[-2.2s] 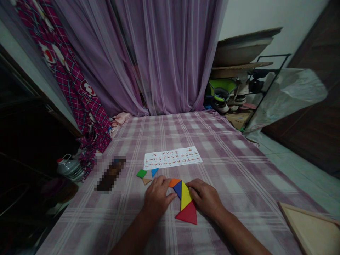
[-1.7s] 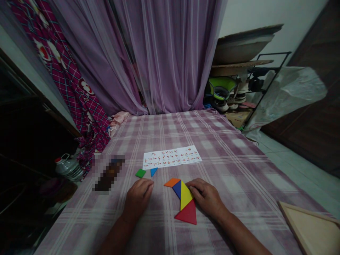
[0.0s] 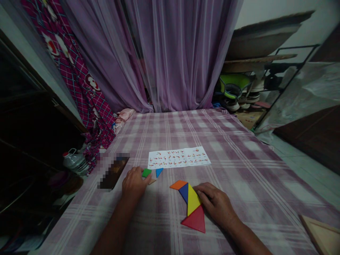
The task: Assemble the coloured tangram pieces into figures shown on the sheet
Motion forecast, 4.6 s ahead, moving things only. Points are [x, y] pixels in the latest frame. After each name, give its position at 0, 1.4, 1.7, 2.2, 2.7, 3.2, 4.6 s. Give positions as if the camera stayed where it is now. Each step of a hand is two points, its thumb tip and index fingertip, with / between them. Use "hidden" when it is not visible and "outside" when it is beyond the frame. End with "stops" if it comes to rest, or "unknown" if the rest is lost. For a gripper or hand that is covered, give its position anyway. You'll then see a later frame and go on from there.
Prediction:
green square tangram piece: [146, 173] [166, 181] [169, 180] stops
small tan triangle tangram piece: [152, 181] [152, 181] [152, 181] [152, 181] [152, 181] [150, 179] [178, 183]
left hand: [149, 174]/[144, 173] [163, 187]/[162, 177] [165, 186]/[165, 176] [164, 188]/[168, 177] [162, 188]/[166, 178] [162, 187]/[165, 178] [176, 187]/[177, 181]
right hand: [198, 191]/[192, 191] [200, 192]/[193, 191] [201, 192]/[193, 191] [199, 192]/[191, 191] [200, 191]/[191, 191] [201, 192]/[192, 191] [185, 184]/[180, 180]

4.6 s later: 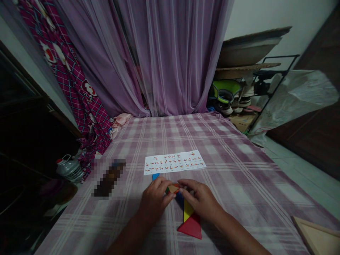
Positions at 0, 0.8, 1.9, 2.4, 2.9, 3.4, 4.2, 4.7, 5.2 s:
small tan triangle tangram piece: [173, 188] [175, 180] [175, 178] [173, 177] stops
left hand: [172, 192]/[173, 186] [155, 194]/[157, 188] [154, 194]/[157, 190] [154, 194]/[157, 190] [155, 195]/[159, 189] [156, 197]/[161, 188] [155, 198]/[164, 189] stops
right hand: [181, 190]/[176, 185] [178, 179]/[177, 179] [177, 173]/[171, 175] [173, 177]/[175, 177] [174, 180]/[171, 179] [175, 180]/[172, 179] [175, 180]/[172, 178] [176, 180]/[172, 175] [176, 179]/[170, 175]

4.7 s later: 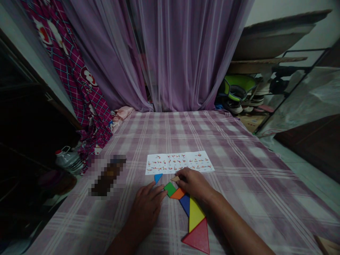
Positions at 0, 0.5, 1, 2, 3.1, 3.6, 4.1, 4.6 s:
left hand: [157, 201]/[167, 193] [157, 202]/[167, 193] [157, 201]/[167, 192] [158, 201]/[167, 192] [154, 198]/[161, 189] [155, 196]/[158, 182] [155, 188]/[156, 177] [159, 186]/[160, 178]
right hand: [180, 182]/[175, 177] [180, 182]/[174, 177] [181, 181]/[174, 177] [179, 180]/[170, 181] [188, 171]/[182, 170] [188, 168]/[185, 167] stops

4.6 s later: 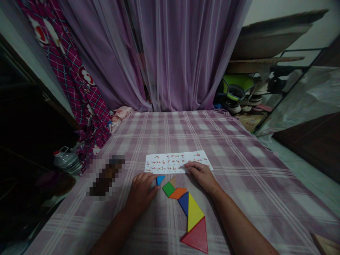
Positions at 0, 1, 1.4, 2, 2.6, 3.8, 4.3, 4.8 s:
small light blue triangle tangram piece: [159, 180] [164, 182] [165, 183] stops
left hand: [158, 186]/[159, 178] [158, 188]/[162, 179] [159, 186]/[164, 178] [154, 186]/[161, 182] [158, 190]/[162, 184] [157, 189]/[161, 187] [158, 189]/[162, 188] [160, 186]/[166, 180]

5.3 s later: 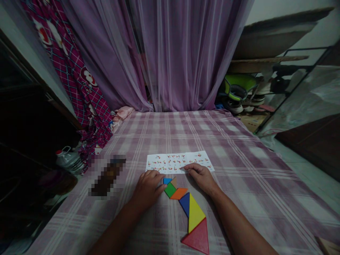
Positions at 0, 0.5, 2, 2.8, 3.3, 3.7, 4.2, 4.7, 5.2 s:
right hand: [188, 170]/[183, 169] [188, 170]/[183, 170] [189, 171]/[183, 170] [190, 171]/[183, 170] [184, 177]/[176, 177] stops

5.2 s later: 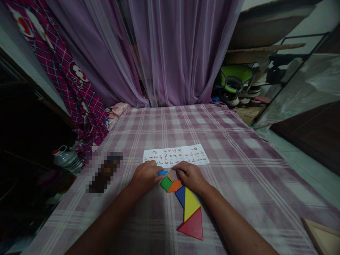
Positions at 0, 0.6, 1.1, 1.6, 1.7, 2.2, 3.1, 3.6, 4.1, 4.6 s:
green square tangram piece: [166, 183] [166, 183] [166, 183] [166, 183] [166, 183] [166, 183] [168, 177] [167, 175] [167, 177] [165, 180]
left hand: [162, 176]/[162, 172] [153, 176]/[157, 172] [156, 177]/[158, 172] [160, 186]/[161, 174] [160, 186]/[162, 174] [161, 185]/[163, 174] [178, 198]/[178, 177] [177, 197]/[178, 179] [175, 196]/[177, 179] [162, 191]/[162, 170]
right hand: [180, 171]/[172, 170] [179, 171]/[172, 170] [179, 171]/[171, 169] [178, 172]/[170, 170] [177, 173]/[170, 171] [177, 173]/[169, 172] [186, 227]/[190, 195] [188, 231]/[188, 197] [188, 230]/[187, 195] [203, 238]/[201, 203]

